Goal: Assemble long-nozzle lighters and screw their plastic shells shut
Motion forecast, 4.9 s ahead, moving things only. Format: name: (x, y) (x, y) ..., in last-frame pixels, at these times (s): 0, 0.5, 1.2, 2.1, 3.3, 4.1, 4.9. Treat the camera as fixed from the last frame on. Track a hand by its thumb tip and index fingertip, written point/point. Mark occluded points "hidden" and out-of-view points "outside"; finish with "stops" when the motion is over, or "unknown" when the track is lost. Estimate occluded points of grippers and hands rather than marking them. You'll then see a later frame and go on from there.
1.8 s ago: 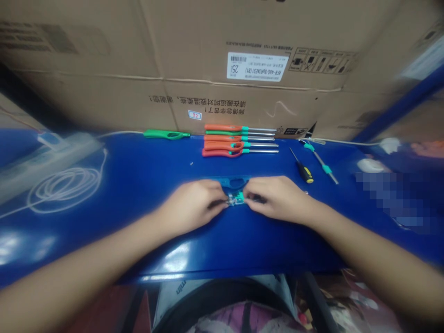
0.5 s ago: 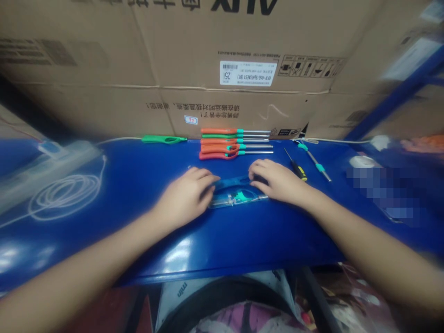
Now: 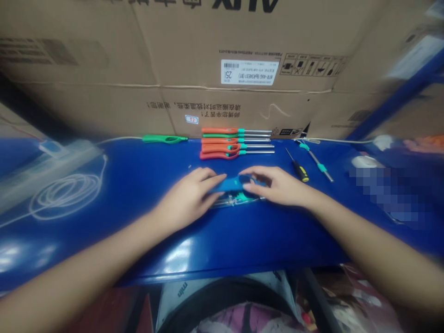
blue long-nozzle lighter: (234, 200) (234, 200) (234, 199) (233, 194) (233, 198) (236, 192) (229, 181)
blue plastic shell half: (230, 184) (230, 196) (231, 198) (231, 193) hidden hidden hidden
left hand: (221, 193)/(228, 177) (223, 206)/(229, 194) (221, 207)/(227, 196) (223, 200)/(224, 197) (230, 209)/(227, 199) (225, 201)/(227, 193) (217, 190)/(219, 186)
right hand: (244, 187)/(240, 178) (244, 203)/(238, 190) (246, 204)/(240, 190) (244, 197)/(244, 195) (244, 203)/(233, 195) (251, 193)/(245, 192) (267, 170)/(263, 170)

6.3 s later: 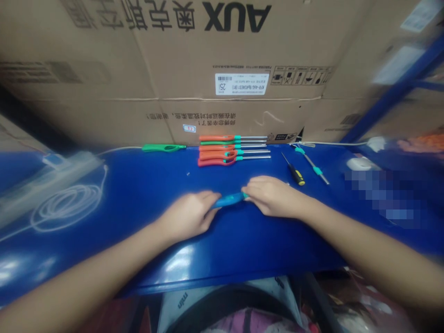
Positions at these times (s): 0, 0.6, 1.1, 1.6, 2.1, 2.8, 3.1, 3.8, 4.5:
blue long-nozzle lighter: (232, 199) (234, 192) (234, 190) (235, 194) (237, 195) (225, 201) (234, 200) (251, 204) (251, 202)
black and yellow screwdriver: (296, 174) (296, 174) (296, 174) (293, 158) (291, 143) (209, 181) (219, 170) (261, 167) (261, 173)
left hand: (217, 208)/(222, 202) (217, 202)/(219, 190) (216, 201)/(219, 189) (215, 201)/(219, 190) (215, 204)/(219, 197) (220, 209)/(221, 201) (222, 210)/(223, 200) (232, 207)/(233, 188) (230, 213)/(235, 205)
right hand: (246, 197)/(244, 197) (257, 187)/(264, 187) (255, 184)/(256, 184) (261, 179)/(267, 176) (286, 152)/(286, 146) (215, 178)/(206, 178) (223, 167)/(218, 166) (263, 150)/(265, 162) (260, 156)/(263, 169)

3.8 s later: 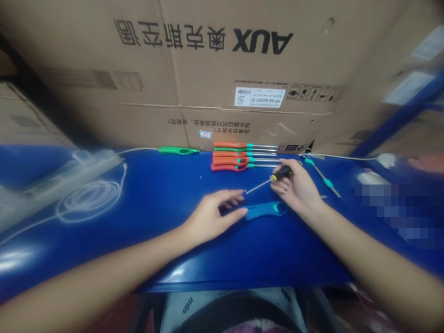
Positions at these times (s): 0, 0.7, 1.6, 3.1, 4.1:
black and yellow screwdriver: (279, 175) (280, 180) (286, 187) (285, 172) (284, 174)
left hand: (246, 212)/(247, 193) (244, 217)/(249, 210) (250, 228)/(253, 223) (250, 218)/(249, 218) (250, 223)/(249, 208)
right hand: (279, 158)/(280, 170) (276, 164)/(279, 177) (272, 173)/(275, 190) (276, 175)/(283, 142) (268, 182)/(278, 153)

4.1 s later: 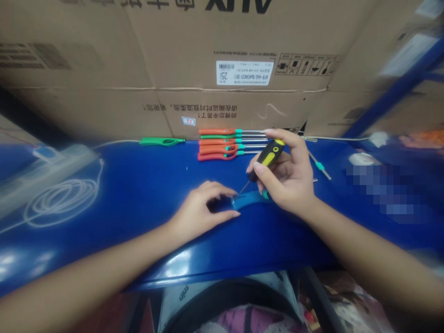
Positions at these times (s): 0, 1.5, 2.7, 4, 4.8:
blue long-nozzle lighter: (248, 199) (249, 198) (258, 197) stops
black and yellow screwdriver: (266, 160) (254, 170) (275, 154) (270, 157) (265, 164)
left hand: (237, 214)/(236, 199) (244, 210)/(241, 198) (242, 201)/(241, 197) (243, 203)/(242, 203) (243, 210)/(242, 200)
right hand: (251, 170)/(261, 136) (251, 181)/(246, 149) (268, 161)/(276, 124) (260, 166)/(271, 128) (256, 174)/(261, 140)

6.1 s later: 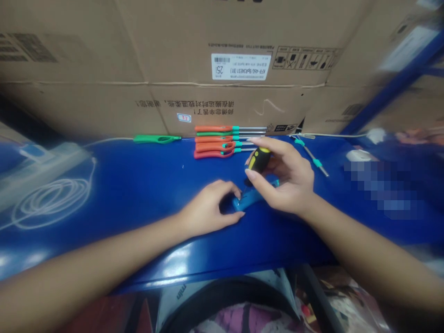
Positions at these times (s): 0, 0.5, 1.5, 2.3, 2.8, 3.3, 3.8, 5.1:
black and yellow screwdriver: (257, 164) (253, 163) (262, 169) (253, 171) (258, 173) (253, 172) stops
right hand: (249, 175)/(251, 142) (246, 177)/(243, 139) (252, 171)/(244, 146) (263, 168)/(240, 149) (251, 177)/(242, 158) (259, 170)/(240, 154) (253, 177)/(238, 163) (262, 173)/(239, 161)

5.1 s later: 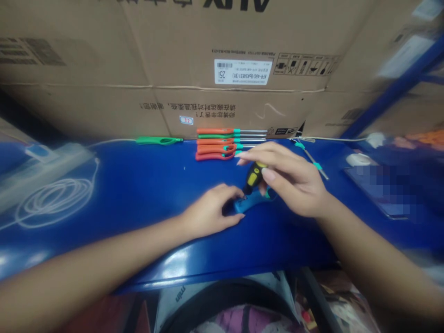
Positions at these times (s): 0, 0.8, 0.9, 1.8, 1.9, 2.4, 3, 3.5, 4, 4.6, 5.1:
black and yellow screwdriver: (255, 177) (254, 176) (261, 177) (253, 178) (253, 182) (259, 180) (253, 181) (253, 187) (255, 177) (265, 181) (263, 178)
right hand: (263, 176)/(241, 164) (255, 177)/(241, 160) (251, 181)/(244, 166) (257, 178)/(238, 160) (259, 178)/(237, 163) (247, 186)/(240, 171) (258, 180)/(238, 170) (238, 197)/(237, 182) (246, 184)/(235, 169) (243, 193)/(241, 175) (247, 188)/(242, 170)

